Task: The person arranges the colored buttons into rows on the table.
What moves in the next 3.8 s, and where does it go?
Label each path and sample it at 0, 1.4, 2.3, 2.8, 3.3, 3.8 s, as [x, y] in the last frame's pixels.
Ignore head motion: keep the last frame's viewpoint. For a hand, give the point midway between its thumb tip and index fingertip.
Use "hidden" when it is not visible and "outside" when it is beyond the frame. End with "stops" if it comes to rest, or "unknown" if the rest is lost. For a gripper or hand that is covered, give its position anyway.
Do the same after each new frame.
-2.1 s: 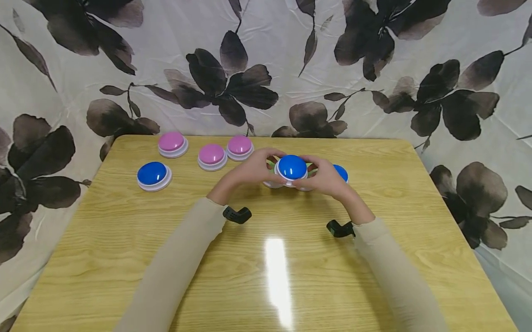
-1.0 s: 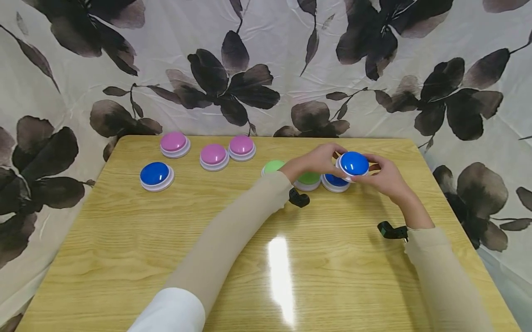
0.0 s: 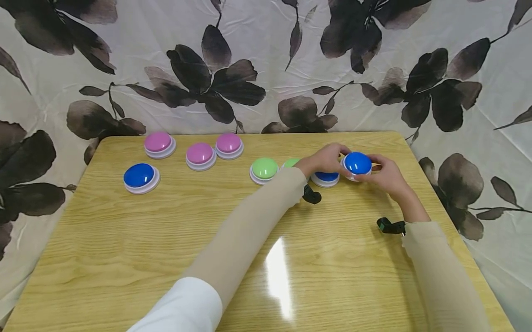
left hand: [344, 165] [341, 169] [341, 169] [342, 168] [336, 158] [312, 159]
right hand: [349, 166] [349, 171] [349, 170] [349, 170] [351, 169] [336, 155]

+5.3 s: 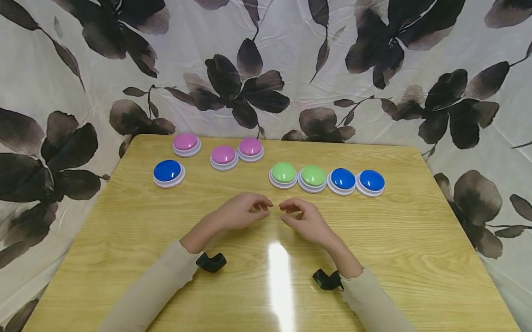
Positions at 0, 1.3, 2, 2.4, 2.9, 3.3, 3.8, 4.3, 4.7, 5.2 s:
blue button with white base: [169, 172] [169, 172] [169, 172] [169, 172] [169, 172] [168, 172] [171, 175] [179, 174] [192, 174] [217, 181]
left hand: [263, 209] [185, 195] [160, 177] [152, 175] [151, 171] [156, 174] [158, 176] [166, 176] [179, 177] [205, 185]
right hand: [273, 211] [231, 203] [205, 186] [186, 176] [174, 169] [170, 171] [170, 173] [178, 174] [191, 174] [216, 181]

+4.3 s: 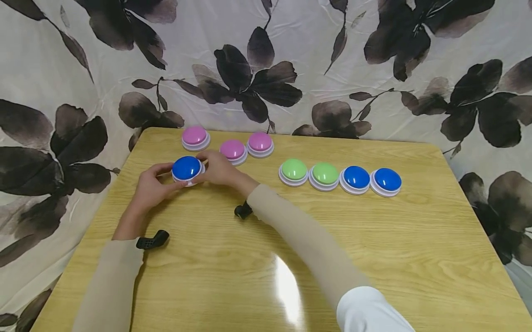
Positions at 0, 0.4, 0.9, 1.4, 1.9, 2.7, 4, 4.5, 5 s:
blue button with white base: [187, 170] [200, 170] [226, 178] [258, 186] [282, 198] [295, 199] stops
left hand: [174, 172] [187, 173] [213, 182] [243, 190] [268, 199] [280, 199] stops
right hand: [186, 169] [199, 171] [225, 178] [257, 186] [278, 199] [290, 200] stops

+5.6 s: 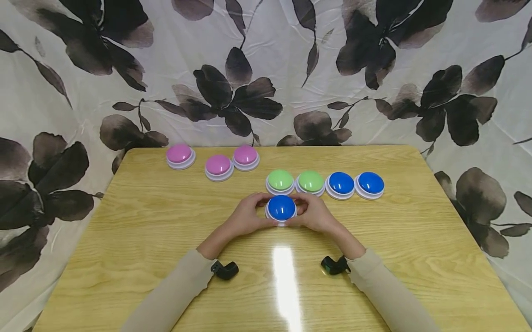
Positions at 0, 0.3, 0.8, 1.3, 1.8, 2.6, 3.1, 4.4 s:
left hand: [270, 209] [270, 209] [268, 209] [228, 183] [202, 176] [202, 167] [208, 165] [210, 169]
right hand: [278, 209] [279, 209] [280, 208] [293, 182] [276, 184] [255, 191] [246, 193] [230, 188]

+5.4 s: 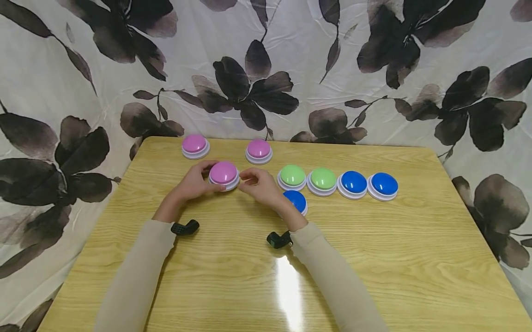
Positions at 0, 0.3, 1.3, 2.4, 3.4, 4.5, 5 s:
pink button with white base: [224, 174] [225, 181] [233, 193] [264, 194] [311, 205] [329, 205] [328, 204]
left hand: [216, 174] [218, 180] [225, 192] [255, 195] [302, 204] [320, 205] [320, 205]
right hand: [232, 180] [231, 179] [230, 191] [260, 195] [306, 205] [324, 205] [322, 204]

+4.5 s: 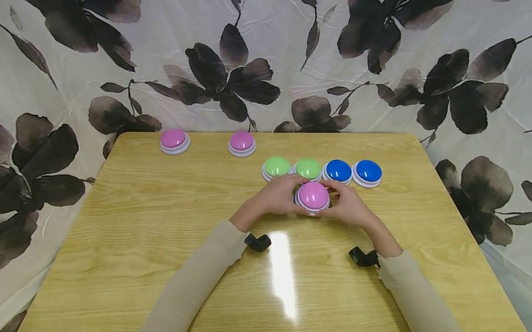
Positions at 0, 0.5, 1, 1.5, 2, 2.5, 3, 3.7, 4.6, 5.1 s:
left hand: [304, 197] [304, 198] [302, 198] [302, 199] [301, 199] [301, 199] [302, 199] [301, 198] [256, 190] [236, 177]
right hand: [308, 197] [307, 197] [306, 198] [305, 199] [305, 199] [305, 199] [306, 199] [306, 198] [293, 184] [267, 185]

